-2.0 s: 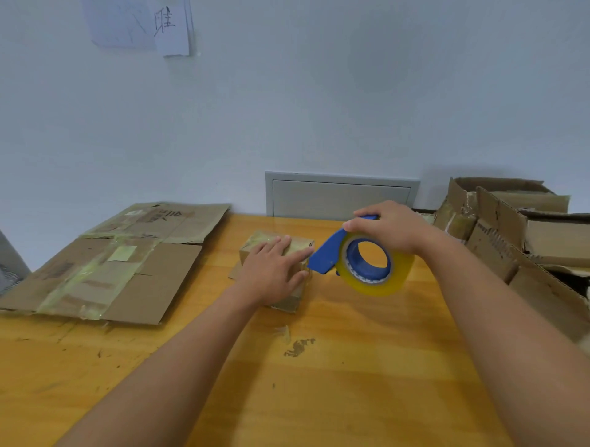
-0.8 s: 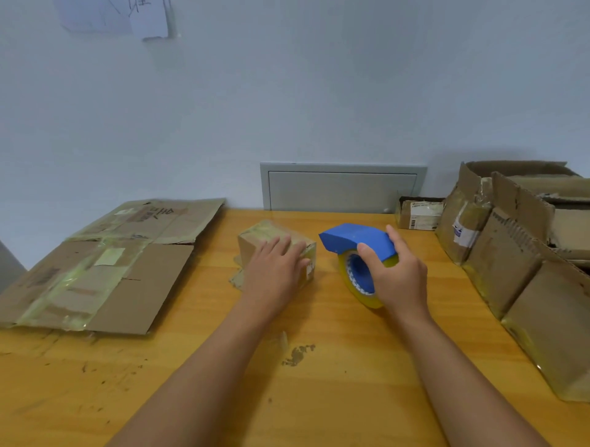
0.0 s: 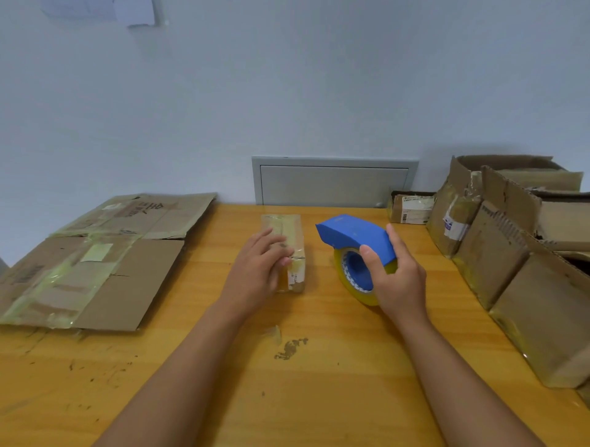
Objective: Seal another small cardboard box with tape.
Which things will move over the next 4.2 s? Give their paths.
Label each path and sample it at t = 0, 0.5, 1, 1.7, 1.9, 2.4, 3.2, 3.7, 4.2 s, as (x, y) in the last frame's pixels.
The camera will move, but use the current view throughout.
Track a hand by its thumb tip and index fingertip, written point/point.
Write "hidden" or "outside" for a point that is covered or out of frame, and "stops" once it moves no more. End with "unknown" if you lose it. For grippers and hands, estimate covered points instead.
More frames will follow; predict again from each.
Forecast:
blue tape dispenser with yellowish tape roll: (360, 255) (358, 256) (359, 256) (346, 221) (338, 225) (337, 233) (355, 264) (349, 266) (340, 266)
left hand: (286, 257)/(290, 255) (279, 265)/(286, 253) (280, 259)/(286, 249) (265, 203)/(281, 218) (276, 204)/(289, 223) (272, 227)/(277, 226) (264, 248)/(262, 256) (254, 252)/(261, 238) (284, 273)/(275, 242)
right hand: (365, 246)/(390, 225) (367, 243)/(387, 223) (361, 246)/(388, 226) (372, 199)/(377, 176) (364, 201)/(365, 179) (354, 214)/(356, 182) (368, 253)/(359, 221) (359, 250)/(356, 222) (349, 249)/(353, 222)

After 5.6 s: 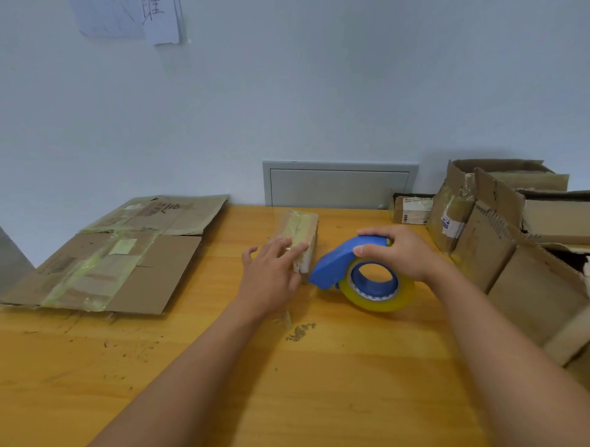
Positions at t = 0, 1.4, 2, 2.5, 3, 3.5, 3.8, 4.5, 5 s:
small cardboard box: (296, 247) (292, 241) (293, 242) (290, 242) (289, 243) (268, 245) (270, 246) (265, 252) (281, 243)
blue tape dispenser with yellowish tape roll: (368, 271) (356, 241) stops
left hand: (299, 267)/(305, 242) (303, 238)/(301, 244) (313, 252)/(304, 247) (298, 247)/(292, 248) (293, 250)/(285, 249) (292, 255)/(283, 251) (288, 249)/(286, 249) (289, 260)/(287, 244) (279, 250)/(284, 248)
right hand: (352, 250)/(351, 236) (353, 232)/(379, 220) (356, 236)/(381, 222) stops

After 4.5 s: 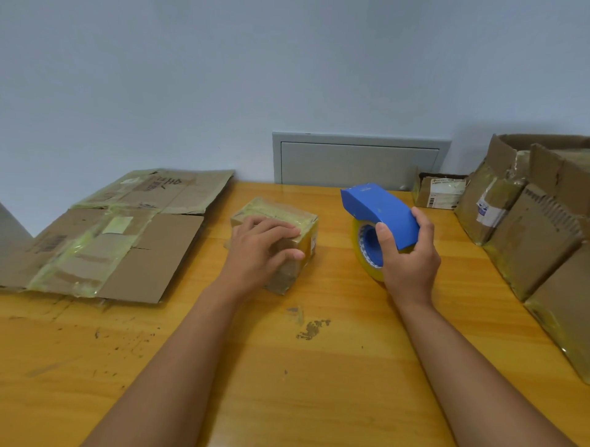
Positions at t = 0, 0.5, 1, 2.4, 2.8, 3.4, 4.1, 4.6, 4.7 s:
small cardboard box: (275, 238) (293, 227) (294, 223) (300, 235) (308, 240) (304, 236) (299, 238) stops
blue tape dispenser with yellowish tape roll: (381, 229) (381, 228) (381, 228) (382, 228) (382, 228) (395, 208) (365, 201) (371, 217) (385, 215)
left hand: (302, 248)/(300, 228) (290, 236)/(297, 233) (326, 239)/(296, 236) (298, 239)/(297, 229) (308, 245)/(306, 234) (305, 238)/(300, 216) (294, 192)/(300, 204) (272, 203)/(269, 213) (262, 206)/(259, 215)
right hand: (383, 225)/(412, 208) (384, 226)/(414, 209) (386, 225)/(414, 207) (386, 227)/(415, 209) (384, 226)/(413, 208) (422, 186)/(434, 174) (405, 180)/(398, 159) (397, 202)/(388, 163) (402, 200)/(396, 162)

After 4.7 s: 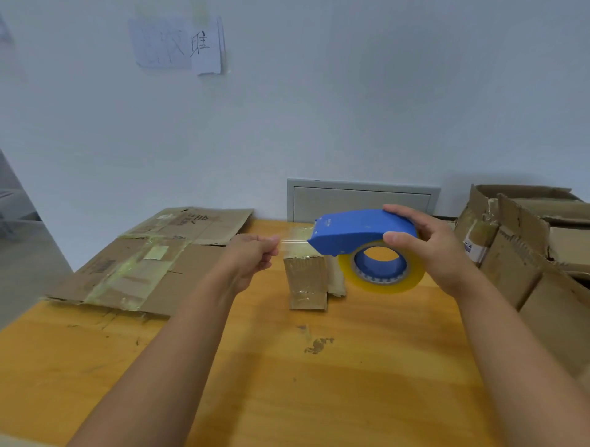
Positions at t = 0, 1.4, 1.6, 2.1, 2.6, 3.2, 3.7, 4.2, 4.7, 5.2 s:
blue tape dispenser with yellowish tape roll: (374, 247) (369, 265) (366, 266) (354, 272) (390, 283) (390, 286) (373, 261) stops
left hand: (279, 239)/(276, 246) (302, 265)/(294, 243) (299, 279)/(304, 259) (299, 276)/(302, 256) (296, 276)/(306, 257) (322, 259)/(312, 262) (324, 269)/(308, 260) (314, 264)/(307, 264) (318, 251)/(310, 258) (319, 255)/(312, 256)
right hand: (385, 236)/(382, 208) (373, 244)/(369, 227) (371, 246)/(371, 229) (363, 250)/(365, 234) (391, 271)/(389, 246) (388, 261)/(395, 248) (372, 249)/(397, 238) (375, 256)/(398, 242) stops

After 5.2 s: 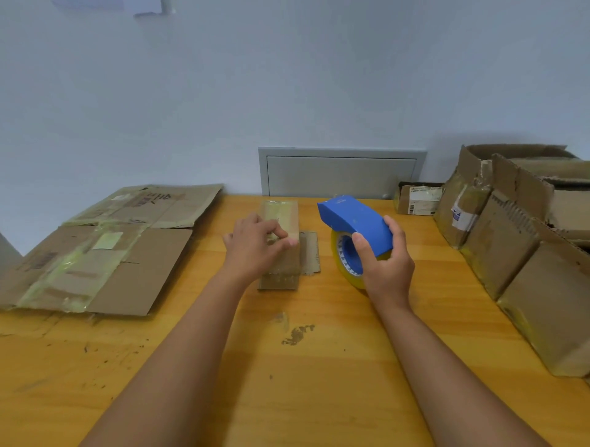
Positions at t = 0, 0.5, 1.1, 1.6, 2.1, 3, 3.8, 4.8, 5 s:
small cardboard box: (279, 241) (280, 240) (273, 240) (273, 239) (264, 239) (255, 243) stops
left hand: (295, 233)/(287, 235) (300, 240)/(286, 238) (289, 238)/(285, 235) (280, 243)/(287, 226) (282, 247)/(282, 230) (288, 249)/(287, 223) (289, 249)/(284, 228) (286, 251)/(285, 225) (292, 252)/(285, 226)

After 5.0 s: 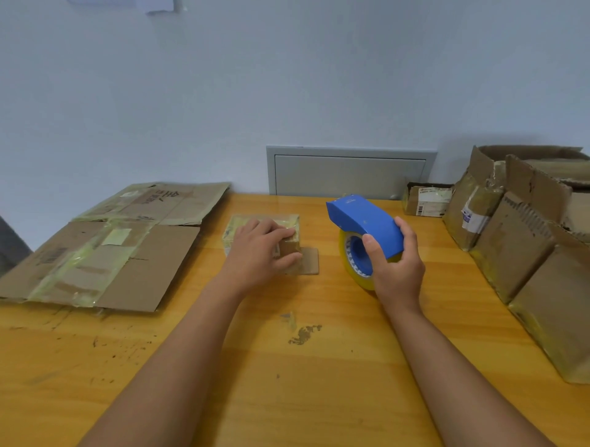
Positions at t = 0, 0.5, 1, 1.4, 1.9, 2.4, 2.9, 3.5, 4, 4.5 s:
small cardboard box: (263, 241) (262, 242) (264, 241) (264, 242) (258, 244) (259, 255) (257, 255) (272, 240) (269, 253) (261, 233)
blue tape dispenser with yellowish tape roll: (367, 238) (367, 239) (366, 238) (367, 239) (360, 255) (388, 273) (379, 275) stops
left hand: (300, 251)/(293, 225) (301, 245)/(291, 231) (290, 245)/(292, 233) (290, 244)/(293, 231) (281, 255)/(285, 242) (293, 280)/(285, 250) (222, 236)/(227, 238) (229, 247)/(237, 251) (256, 253)/(228, 260) (233, 239)/(221, 234)
right hand: (371, 237)/(396, 217) (370, 237)/(395, 217) (371, 236)/(396, 217) (370, 236)/(395, 217) (343, 262)/(362, 224) (317, 267)/(333, 252) (292, 253)/(295, 269) (312, 251)/(310, 263) (285, 258)/(307, 272) (277, 263)/(300, 250)

